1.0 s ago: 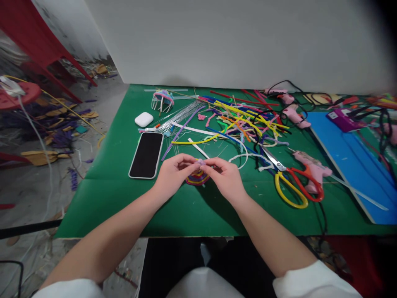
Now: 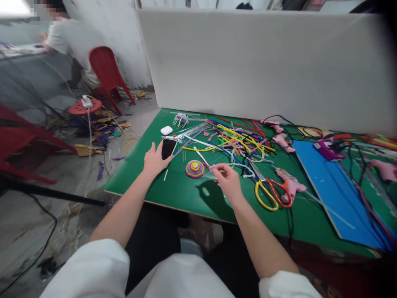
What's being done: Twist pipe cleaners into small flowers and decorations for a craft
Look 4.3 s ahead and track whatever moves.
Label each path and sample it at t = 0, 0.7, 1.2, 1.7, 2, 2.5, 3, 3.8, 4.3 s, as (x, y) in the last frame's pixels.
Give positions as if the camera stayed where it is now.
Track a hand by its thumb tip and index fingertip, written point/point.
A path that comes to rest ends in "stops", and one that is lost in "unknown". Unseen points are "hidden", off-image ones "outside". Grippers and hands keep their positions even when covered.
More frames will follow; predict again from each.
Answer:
small lilac pipe-cleaner flower: (211, 169) (215, 180) (210, 184) (216, 164) (213, 168) (207, 172) stops
left hand: (171, 157)/(161, 143) (163, 174)/(161, 163) (152, 170)/(151, 171) (202, 166)/(196, 178) (207, 176)/(198, 186) (204, 174)/(196, 183) (206, 174)/(198, 183) stops
right hand: (213, 170)/(212, 170) (217, 182)/(216, 180) (209, 185)/(209, 185) (216, 165)/(215, 166) (213, 169)/(214, 169) (209, 174)/(210, 174) stops

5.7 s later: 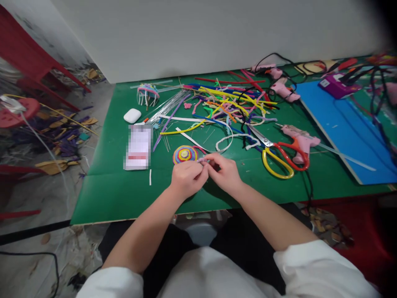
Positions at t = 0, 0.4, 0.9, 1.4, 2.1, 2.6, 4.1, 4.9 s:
left hand: (206, 166)/(197, 181) (206, 166)/(198, 180) (206, 167)/(199, 181) (206, 167)/(198, 181) (207, 167)/(199, 181) (197, 160)/(198, 167) (204, 164)/(204, 162) (207, 164)/(204, 162)
right hand: (203, 164)/(201, 161) (204, 165)/(201, 162) (203, 167)/(199, 164) (203, 168)/(198, 165) (202, 170)/(196, 168) (203, 164)/(200, 163) (209, 163)/(206, 164) (210, 163)/(209, 164)

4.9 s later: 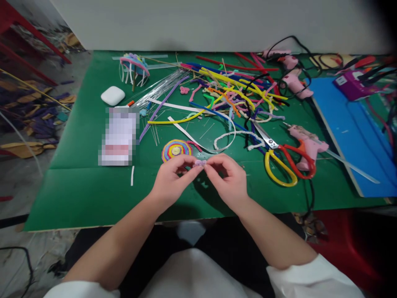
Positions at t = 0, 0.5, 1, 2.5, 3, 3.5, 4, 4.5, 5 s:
left hand: (202, 167)/(199, 164) (201, 169)/(200, 167) (197, 165)/(198, 155) (197, 162)/(196, 161) (196, 162)/(195, 154) (199, 164)/(197, 161) (202, 167)/(200, 154) (202, 169)/(200, 154) (200, 167)/(195, 154)
right hand: (206, 166)/(205, 168) (206, 165)/(204, 167) (201, 168)/(200, 164) (207, 166)/(198, 163) (205, 162)/(204, 164) stops

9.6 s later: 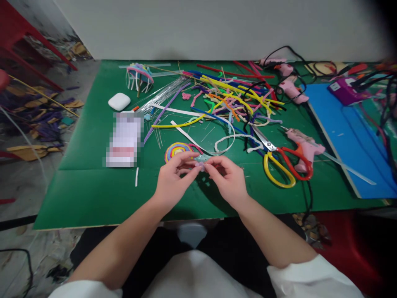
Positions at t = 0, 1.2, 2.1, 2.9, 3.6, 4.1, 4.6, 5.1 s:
small lilac pipe-cleaner flower: (202, 166) (202, 169) (200, 168) (201, 166) (192, 168) (180, 162) (182, 166) (224, 169)
rainbow coiled pipe-cleaner disc: (179, 152) (179, 152) (179, 152) (179, 152) (175, 160) (175, 159) (178, 159) (178, 158)
left hand: (201, 169)/(198, 156) (204, 171)/(196, 157) (201, 168)/(198, 164) (199, 166)/(197, 151) (170, 163)/(174, 149) (168, 167)/(172, 151) (175, 168)/(173, 167) (171, 163)/(171, 160)
right hand: (206, 165)/(204, 166) (204, 167)/(203, 170) (203, 171)/(200, 170) (206, 167)/(203, 165) (196, 167)/(196, 168) (183, 162)/(186, 163) (181, 165)/(185, 167) (230, 170)/(230, 171)

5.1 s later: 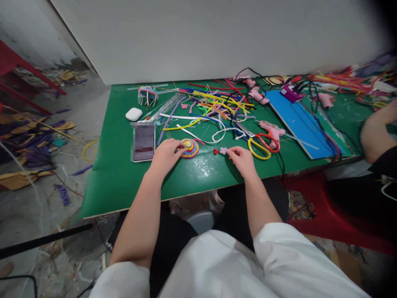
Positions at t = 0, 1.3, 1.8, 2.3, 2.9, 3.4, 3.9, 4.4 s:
small pink pipe-cleaner flower: (184, 106) (184, 106) (184, 106) (184, 107) (183, 127) (190, 141) (189, 143) (189, 139)
left hand: (186, 150)/(185, 149) (163, 127)/(164, 124) (167, 131)/(168, 129) (169, 133)/(169, 128) (173, 132)/(174, 130) (181, 132)/(182, 131) (190, 140)/(190, 142) (187, 134)/(187, 139)
right hand: (227, 151)/(227, 154) (243, 119)/(231, 129) (206, 92)/(202, 100) (182, 104)/(184, 108) (184, 122)/(181, 126) (192, 137)/(188, 138) (193, 140)/(189, 141) (194, 135)/(192, 138)

